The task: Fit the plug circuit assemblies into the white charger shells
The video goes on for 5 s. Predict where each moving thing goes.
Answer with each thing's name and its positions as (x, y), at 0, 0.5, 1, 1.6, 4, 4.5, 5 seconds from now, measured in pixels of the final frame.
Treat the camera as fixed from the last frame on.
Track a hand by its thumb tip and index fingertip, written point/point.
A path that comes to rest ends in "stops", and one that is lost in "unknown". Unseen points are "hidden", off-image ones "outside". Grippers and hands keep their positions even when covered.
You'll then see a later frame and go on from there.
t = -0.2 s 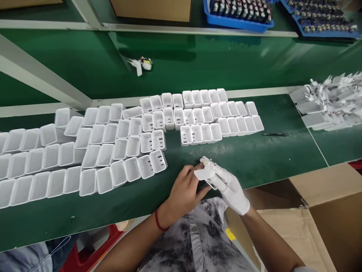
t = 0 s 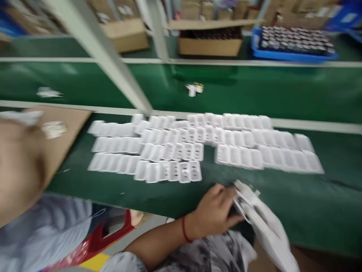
white charger shell with plug assembly inside: (243, 201) hidden hidden (296, 198) hidden hidden hidden
circuit board with wired white plug: (195, 89) (195, 89) (195, 89) (195, 89) (195, 89) (316, 61) hidden

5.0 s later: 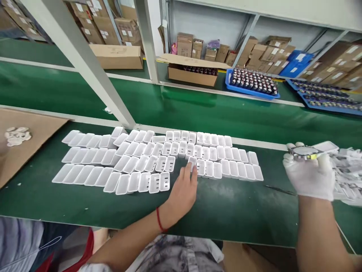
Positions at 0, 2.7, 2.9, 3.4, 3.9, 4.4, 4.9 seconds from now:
circuit board with wired white plug: (311, 151) hidden hidden (233, 212) (238, 202) (260, 211) (261, 217)
white charger shell: (192, 162) (207, 214) (209, 209) (213, 211) (212, 207) (232, 207) (235, 207)
left hand: (194, 181)/(198, 167) (209, 222)/(213, 200) (210, 222)/(213, 200) (216, 225)/(213, 201) (206, 223)/(208, 197) (197, 219)/(201, 204) (197, 218)/(201, 203)

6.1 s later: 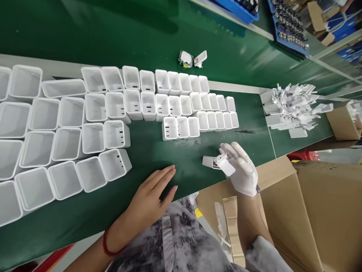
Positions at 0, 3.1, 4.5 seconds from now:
circuit board with wired white plug: (192, 59) (237, 147) (188, 166)
white charger shell: (170, 128) (172, 163) (178, 169)
left hand: (174, 186)/(178, 171) (174, 176)/(174, 167) (180, 180)/(177, 154)
right hand: (240, 158)/(235, 143) (227, 152)/(233, 135) (179, 175)/(190, 165)

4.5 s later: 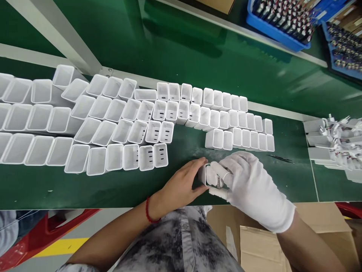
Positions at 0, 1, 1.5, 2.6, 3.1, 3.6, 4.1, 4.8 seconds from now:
circuit board with wired white plug: (217, 175) (215, 176) (217, 172) (217, 172) (221, 169) (232, 176) (235, 175) (224, 173)
white charger shell: (205, 175) (205, 174) (208, 175) (206, 180) (205, 177) (218, 180) (222, 179) (223, 182)
left hand: (205, 186)/(209, 161) (203, 184)/(210, 161) (208, 184)/(211, 160) (205, 187)/(208, 166) (198, 207)/(195, 173) (182, 198)/(189, 179) (182, 193)/(189, 179) (181, 192)/(189, 178)
right hand: (208, 180)/(220, 174) (211, 175)/(216, 174) (225, 188)/(229, 167) (205, 191)/(213, 180) (207, 181)/(207, 169) (221, 183)/(224, 175) (235, 194)/(235, 188) (228, 178)/(229, 165)

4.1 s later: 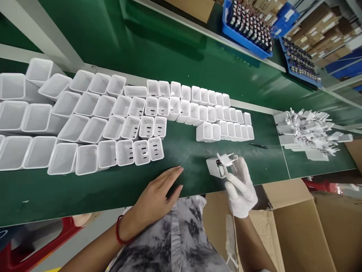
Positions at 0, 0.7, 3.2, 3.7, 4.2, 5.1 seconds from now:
circuit board with wired white plug: (225, 162) (215, 161) hidden hidden hidden hidden
circuit board with wired white plug: outside outside outside outside (124, 25) (247, 163)
white charger shell: (205, 131) (205, 131) (190, 153) (194, 168) (192, 168) (196, 168)
left hand: (179, 185)/(185, 169) (178, 183)/(185, 169) (193, 162)/(195, 157) (191, 175)/(190, 165) (194, 181)/(189, 160) (202, 176)/(198, 156)
right hand: (227, 178)/(226, 172) (220, 165)/(219, 154) unknown

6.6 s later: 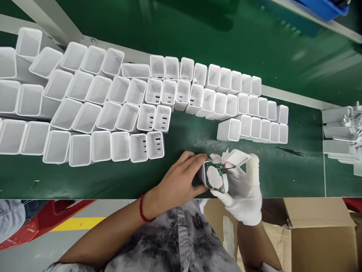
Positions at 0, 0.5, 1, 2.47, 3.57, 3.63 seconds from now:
circuit board with wired white plug: (221, 172) (217, 169) (216, 170) (211, 171) (224, 166) (225, 166)
white charger shell: (205, 173) (203, 173) (203, 173) (206, 174) (222, 166) (223, 165)
left hand: (206, 183)/(211, 159) (206, 183)/(211, 160) (206, 183)/(211, 161) (208, 184)/(210, 161) (182, 194)/(186, 172) (180, 193)/(186, 172)
right hand: (216, 194)/(247, 151) (212, 187)/(240, 152) (213, 185)/(236, 153) (211, 179)/(228, 158) unknown

